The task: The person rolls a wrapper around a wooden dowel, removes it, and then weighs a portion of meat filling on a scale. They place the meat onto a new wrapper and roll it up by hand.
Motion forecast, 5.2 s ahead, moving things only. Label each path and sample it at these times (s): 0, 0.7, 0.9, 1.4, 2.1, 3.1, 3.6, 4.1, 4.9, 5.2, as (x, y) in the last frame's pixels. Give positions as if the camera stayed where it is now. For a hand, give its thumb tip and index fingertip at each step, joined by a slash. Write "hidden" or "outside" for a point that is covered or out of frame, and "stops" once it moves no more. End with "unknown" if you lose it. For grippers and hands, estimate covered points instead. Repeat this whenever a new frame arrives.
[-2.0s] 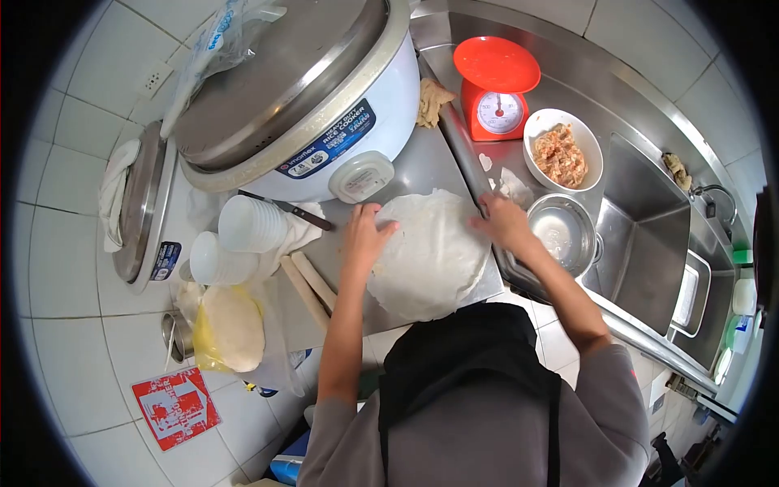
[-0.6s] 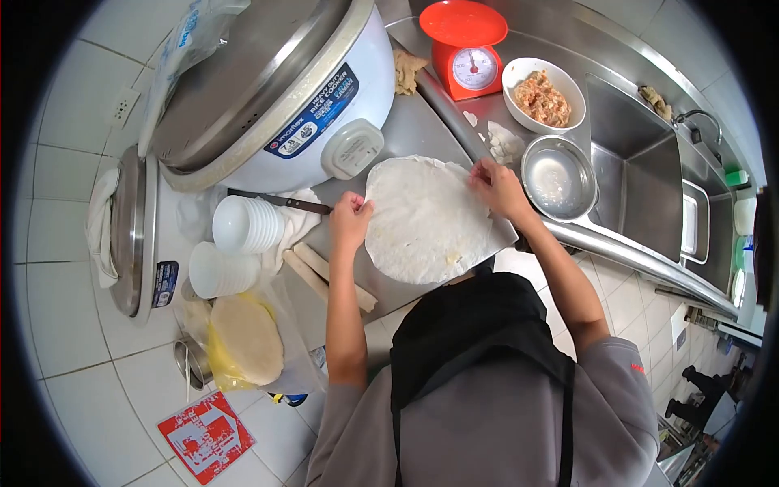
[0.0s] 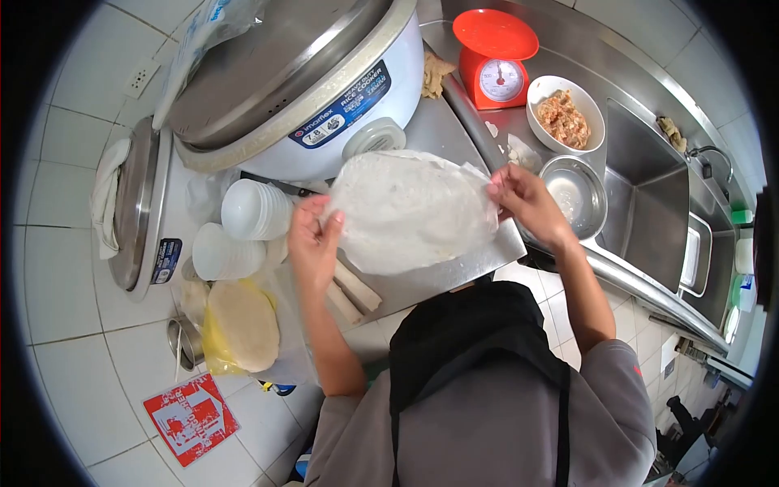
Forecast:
round white spring roll wrapper: (411, 212) (449, 219) (449, 223) (442, 222) (444, 217) stops
portion of minced meat filling: hidden hidden hidden hidden hidden (550, 100) (542, 56) (483, 34) (503, 32) (504, 32)
left hand: (342, 209)/(329, 196) (395, 217)/(381, 213) (396, 215)/(383, 214) (382, 200)/(373, 194) (444, 262)/(439, 243) (543, 122)/(534, 122) (536, 134)/(513, 115) (475, 184)/(455, 158) (430, 199)/(409, 176) (434, 206)/(412, 182)
right hand: (489, 183)/(490, 189) (484, 165)/(486, 149) (486, 178)/(486, 164) (487, 187)/(482, 174) (559, 129)/(566, 111) (561, 105)/(552, 88) (558, 48)/(546, 47) (500, 31)/(497, 17) outside/(520, 4) (559, 101)/(564, 104)

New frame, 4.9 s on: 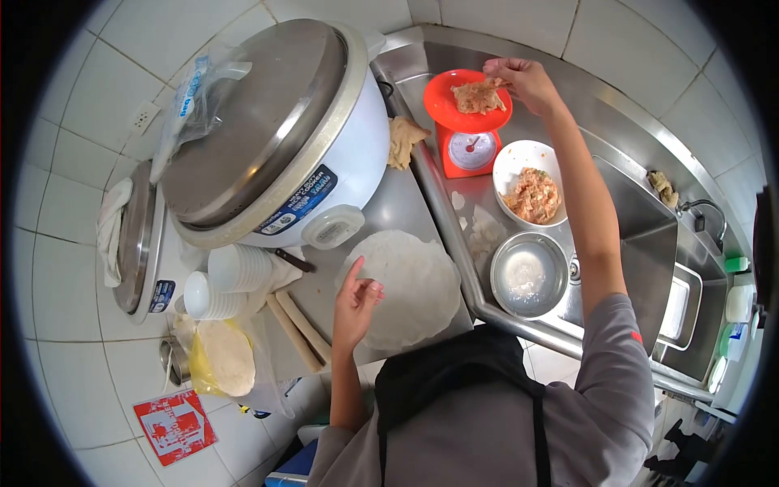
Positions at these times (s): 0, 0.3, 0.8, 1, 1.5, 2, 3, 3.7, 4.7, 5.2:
portion of minced meat filling: (477, 96) (478, 97) (478, 97) (475, 96) (463, 94) (461, 93) (466, 98) (473, 102) stops
left hand: (375, 282)/(362, 256) (378, 289)/(363, 262) (387, 303)/(373, 275) (386, 303)/(374, 274) (370, 319)/(355, 291) (353, 326)/(339, 299) (358, 320)/(347, 292) (341, 329)/(329, 305) (353, 323)/(343, 296) (361, 319)/(351, 293)
right hand: (492, 65)/(489, 69) (529, 171)/(536, 173) (543, 160)/(533, 152) (489, 102)/(484, 71) (478, 100)/(476, 89) (477, 83)/(479, 82) (508, 112)/(505, 107) (491, 92)/(492, 89) (535, 166)/(529, 159) (536, 146)/(534, 144)

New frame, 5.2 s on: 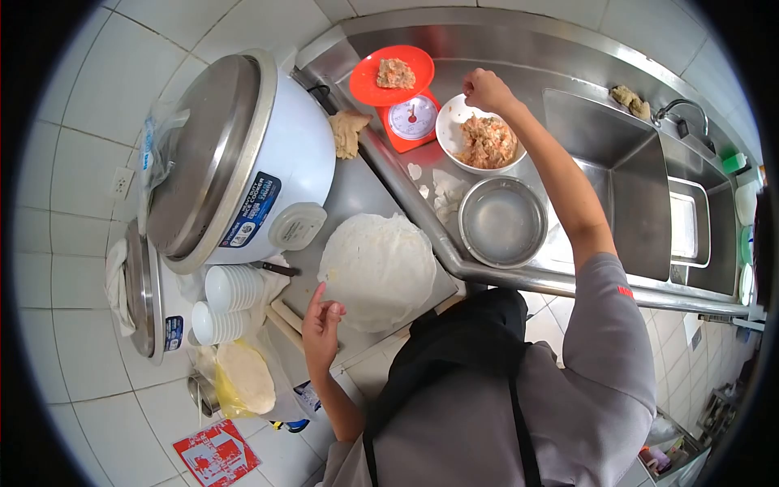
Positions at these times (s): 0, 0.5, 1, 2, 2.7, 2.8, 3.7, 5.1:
portion of minced meat filling: (394, 74) (388, 71) (391, 79) (379, 282) stops
left hand: (337, 303)/(324, 282) (328, 320)/(313, 301) (323, 331)/(312, 315) (387, 291)/(368, 264) (378, 302)/(364, 277) (381, 298)/(364, 273) (370, 307)/(359, 284) (368, 306)/(353, 284)
right hand: (468, 93)/(466, 92) (377, 81)/(382, 62) (380, 64)/(374, 71) (386, 287)/(371, 276) (394, 279)/(378, 266) (394, 277)/(379, 264) (397, 278)/(375, 258) (399, 281)/(379, 256)

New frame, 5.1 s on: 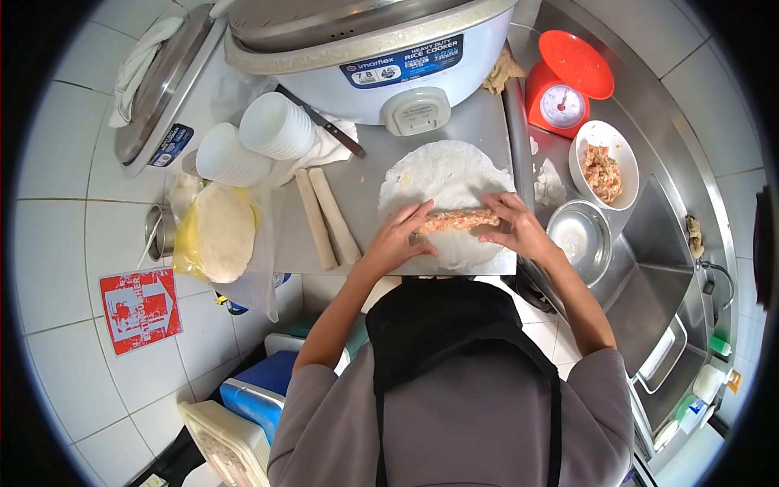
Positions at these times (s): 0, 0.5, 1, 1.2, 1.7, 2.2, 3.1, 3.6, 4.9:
portion of minced meat filling: (456, 220) (454, 222) (457, 220) (456, 220) (423, 222) (433, 221) (451, 222) stops
left hand: (433, 237)/(433, 206) (439, 237)/(444, 208) (431, 235)/(431, 204) (458, 233)/(457, 205) (486, 229)/(485, 206) (496, 222)/(496, 201) (420, 234)/(425, 209) (417, 237)/(418, 205) (395, 233)/(385, 205)
right hand: (483, 233)/(480, 198) (467, 229)/(462, 209) (483, 232)/(479, 201) (483, 232)/(477, 203) (504, 225)/(500, 206) (516, 218)/(504, 200) (490, 227)/(484, 206) (490, 228)/(485, 204) (503, 245)/(500, 220)

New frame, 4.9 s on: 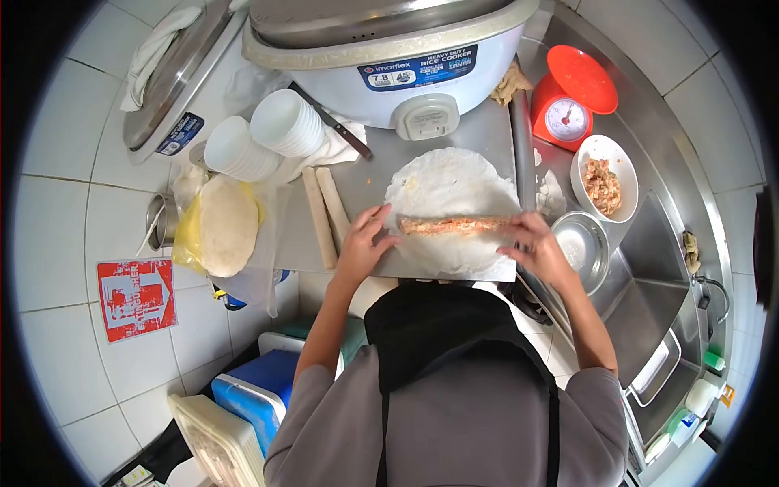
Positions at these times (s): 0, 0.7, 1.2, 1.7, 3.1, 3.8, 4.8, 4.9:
round white spring roll wrapper: (452, 211) (441, 188) (449, 188) (452, 192) (471, 201) (460, 197) (450, 194) (451, 192)
left hand: (399, 234)/(391, 206) (450, 236)/(450, 210) (422, 222)/(419, 193) (446, 225)/(442, 203) (469, 166)/(471, 170) (438, 154)/(445, 151) (388, 209)/(383, 195) (392, 198)/(389, 184)
right hand: (504, 252)/(503, 226) (479, 175)/(481, 169) (476, 219)/(476, 196) (465, 225)/(463, 203) (424, 226)/(421, 206) (403, 223)/(403, 212) (564, 197)/(566, 193) (627, 242)/(631, 242)

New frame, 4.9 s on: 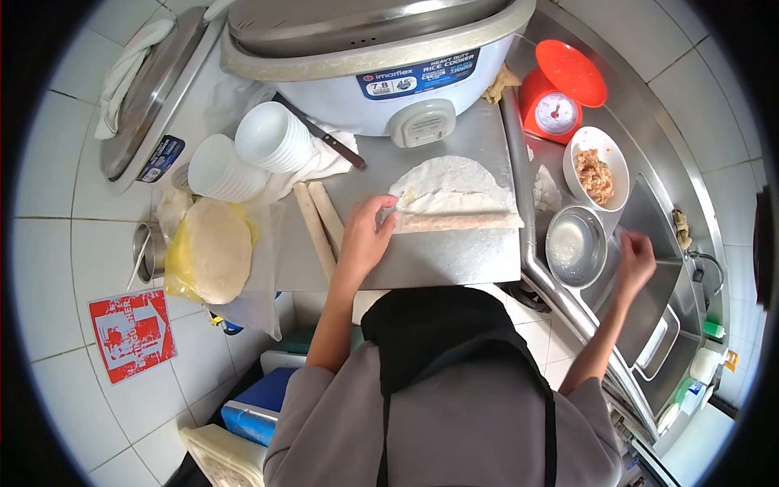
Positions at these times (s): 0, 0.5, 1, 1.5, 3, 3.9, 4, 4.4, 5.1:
left hand: (394, 210)/(390, 196) (483, 176)/(487, 170) (480, 176)/(485, 171) (479, 176)/(487, 171) (478, 174)/(485, 170) (411, 241)/(404, 223) (411, 243)/(404, 225) (409, 243)/(402, 225) (418, 242)/(414, 222)
right hand: (625, 231)/(628, 230) (523, 236)/(526, 213) (493, 231)/(492, 215) (461, 235)/(463, 219) (419, 233)/(412, 221) (416, 235)/(413, 224) (416, 236)/(412, 222) (421, 233)/(420, 225) (425, 230)/(424, 222)

